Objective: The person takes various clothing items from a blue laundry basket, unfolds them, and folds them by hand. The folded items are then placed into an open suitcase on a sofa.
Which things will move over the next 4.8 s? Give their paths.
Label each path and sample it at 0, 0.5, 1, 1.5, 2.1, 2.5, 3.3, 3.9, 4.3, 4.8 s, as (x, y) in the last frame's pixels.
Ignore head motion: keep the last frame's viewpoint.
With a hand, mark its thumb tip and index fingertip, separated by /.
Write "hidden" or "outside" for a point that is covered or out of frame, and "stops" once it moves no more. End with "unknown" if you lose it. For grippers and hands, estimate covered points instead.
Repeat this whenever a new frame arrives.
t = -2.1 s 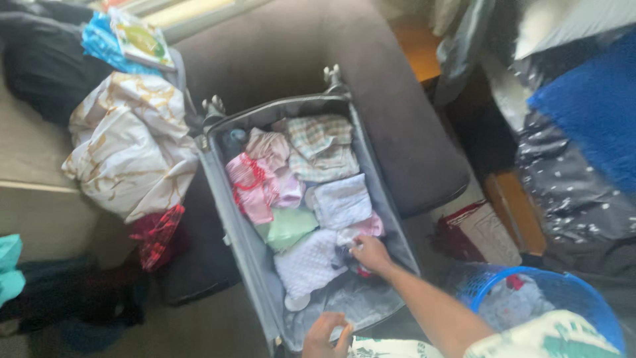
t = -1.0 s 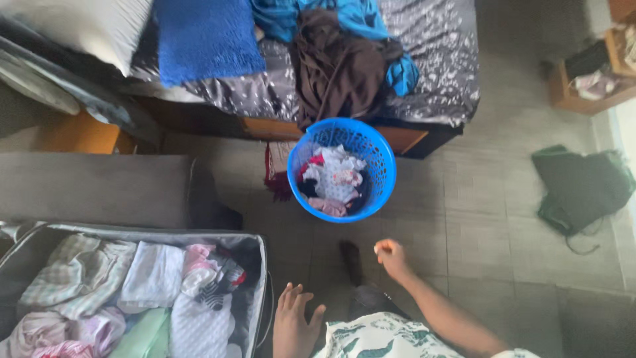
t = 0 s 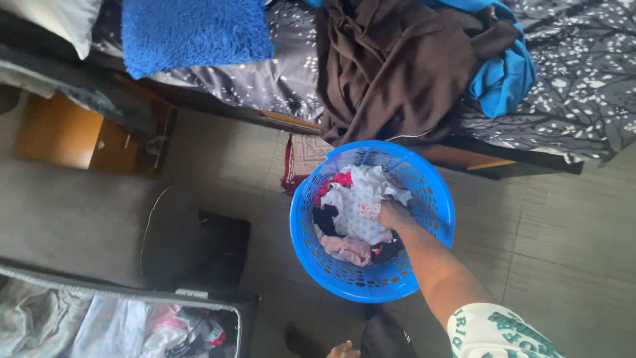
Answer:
round white pad: hidden (347, 244) outside outside outside stops
small cream-white cloth: hidden hidden hidden hidden hidden hidden hidden (325, 245) outside outside
left hand: (368, 339)/(350, 331) (345, 347)/(330, 330) outside outside outside outside (351, 344)/(336, 330) (332, 345)/(322, 327) outside outside
right hand: (375, 212)/(378, 200) (357, 251)/(351, 227) outside outside outside outside/(284, 352) (378, 209)/(390, 189) (347, 234)/(332, 234) outside outside

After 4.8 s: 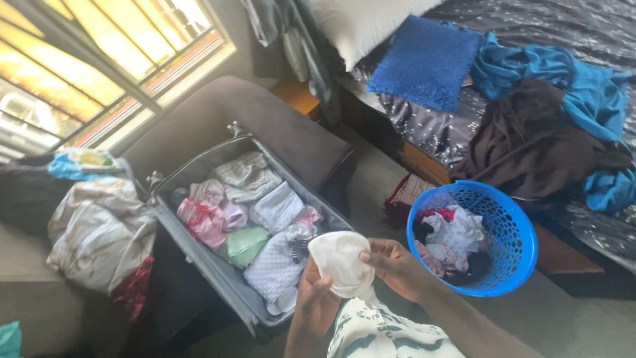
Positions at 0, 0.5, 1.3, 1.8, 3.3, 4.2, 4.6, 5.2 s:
small cream-white cloth: (343, 262) (338, 269) (316, 278) (333, 301) (310, 264) (331, 273) (325, 271) (311, 278)
left hand: (325, 282)/(331, 249) (308, 297)/(300, 262) (292, 281)/(295, 256) (323, 304)/(315, 300) (301, 284)/(298, 268) (324, 284)/(319, 277) (332, 287)/(326, 281) (309, 318)/(302, 309)
right hand: (365, 257)/(350, 255) (370, 238)/(360, 238) (341, 285)/(332, 272) (347, 280)/(342, 276) (333, 262)/(316, 270) (342, 266)/(345, 260) (327, 287)/(331, 275) (314, 273)/(314, 267)

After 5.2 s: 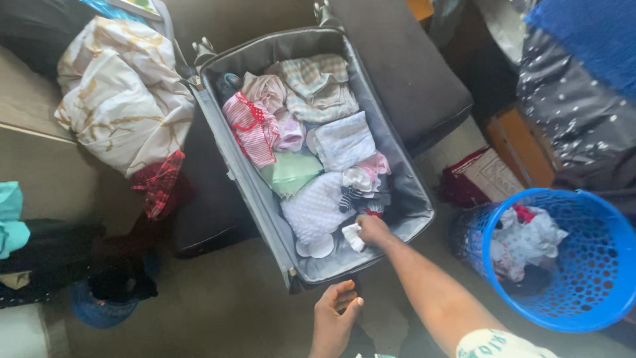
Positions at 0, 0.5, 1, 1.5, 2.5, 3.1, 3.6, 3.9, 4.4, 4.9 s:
small cream-white cloth: (353, 237) (337, 236) stops
round white pad: hidden hidden (494, 260) (498, 261) (360, 220) (361, 227) stops
small pink-patterned cloth: hidden hidden (496, 276) (496, 276) (496, 276) (496, 276) (482, 267) (485, 274) (463, 238) (379, 241)
left hand: (360, 300)/(352, 283) (366, 285)/(361, 268) (476, 332)/(483, 316) (466, 329)/(466, 315) (372, 291)/(343, 256) (456, 313)/(450, 273) (483, 339)/(483, 304) (485, 325)/(480, 296) (467, 253)/(465, 249) (363, 267)/(367, 260)
right hand: (358, 234)/(359, 227) (363, 234)/(367, 227) (499, 292)/(498, 288) (476, 264)/(478, 259) (369, 217)/(363, 211) (483, 278)/(489, 275) (487, 289)/(496, 282) (493, 277)/(498, 267) (489, 261)/(485, 249) (422, 239)/(413, 238)

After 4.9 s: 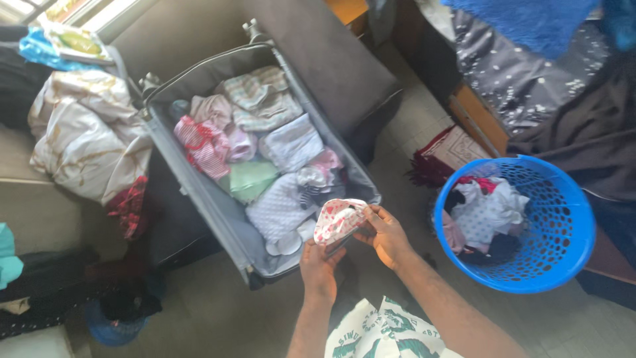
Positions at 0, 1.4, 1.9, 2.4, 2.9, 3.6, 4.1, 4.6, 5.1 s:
small pink-patterned cloth: (339, 221) (356, 203) stops
small white cloth: hidden (464, 194) (464, 194) (485, 202) (472, 237) (384, 258) (312, 242) (305, 224) hidden
left hand: (321, 245)/(325, 238) (392, 251)/(388, 218) (436, 278)/(430, 255) (454, 263)/(449, 246) (450, 246)/(450, 236) (382, 281)/(371, 272) (306, 246)/(302, 240) (302, 233)/(302, 226) (497, 284)/(489, 244)
right hand: (368, 211)/(362, 212) (416, 220)/(436, 207) (464, 204)/(463, 202) (502, 202)/(496, 194) (516, 242)/(498, 222) (395, 273)/(392, 260) (313, 251)/(313, 239) (389, 233)/(393, 225) (487, 246)/(501, 233)

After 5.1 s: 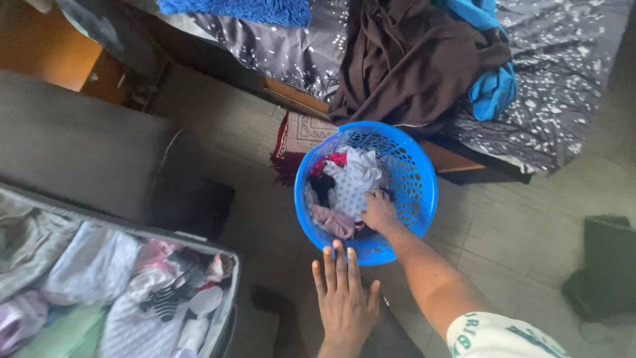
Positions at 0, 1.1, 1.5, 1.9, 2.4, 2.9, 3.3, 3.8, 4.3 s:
white baby shirt: (366, 168) (327, 273) outside outside outside outside outside outside outside
left hand: (376, 286)/(346, 252) (331, 339)/(313, 306) outside outside outside outside outside outside outside
right hand: (363, 215)/(366, 195) (344, 340)/(327, 338) outside outside outside outside outside outside outside

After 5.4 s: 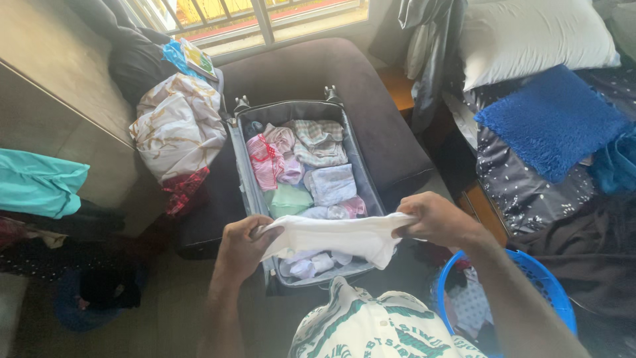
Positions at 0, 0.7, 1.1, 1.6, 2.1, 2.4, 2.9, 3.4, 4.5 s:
white baby shirt: (338, 237) (354, 235) (348, 283) (348, 253) (337, 232) (341, 236) (351, 222) (331, 241) (314, 262)
left hand: (280, 231)/(274, 225) (257, 260)/(268, 251) (320, 264)/(323, 257) (335, 227)/(327, 220) (315, 220)/(319, 202) (317, 230)/(315, 214) (310, 242)/(319, 232) (326, 244)/(312, 227) (317, 265)/(311, 256)
right hand: (398, 237)/(398, 225) (434, 214)/(420, 209) (380, 257)/(364, 251) (360, 247)/(349, 204) (354, 233)/(346, 206) (366, 250)/(354, 231) (384, 191)/(357, 195) (341, 232)/(335, 224) (316, 264)/(320, 254)

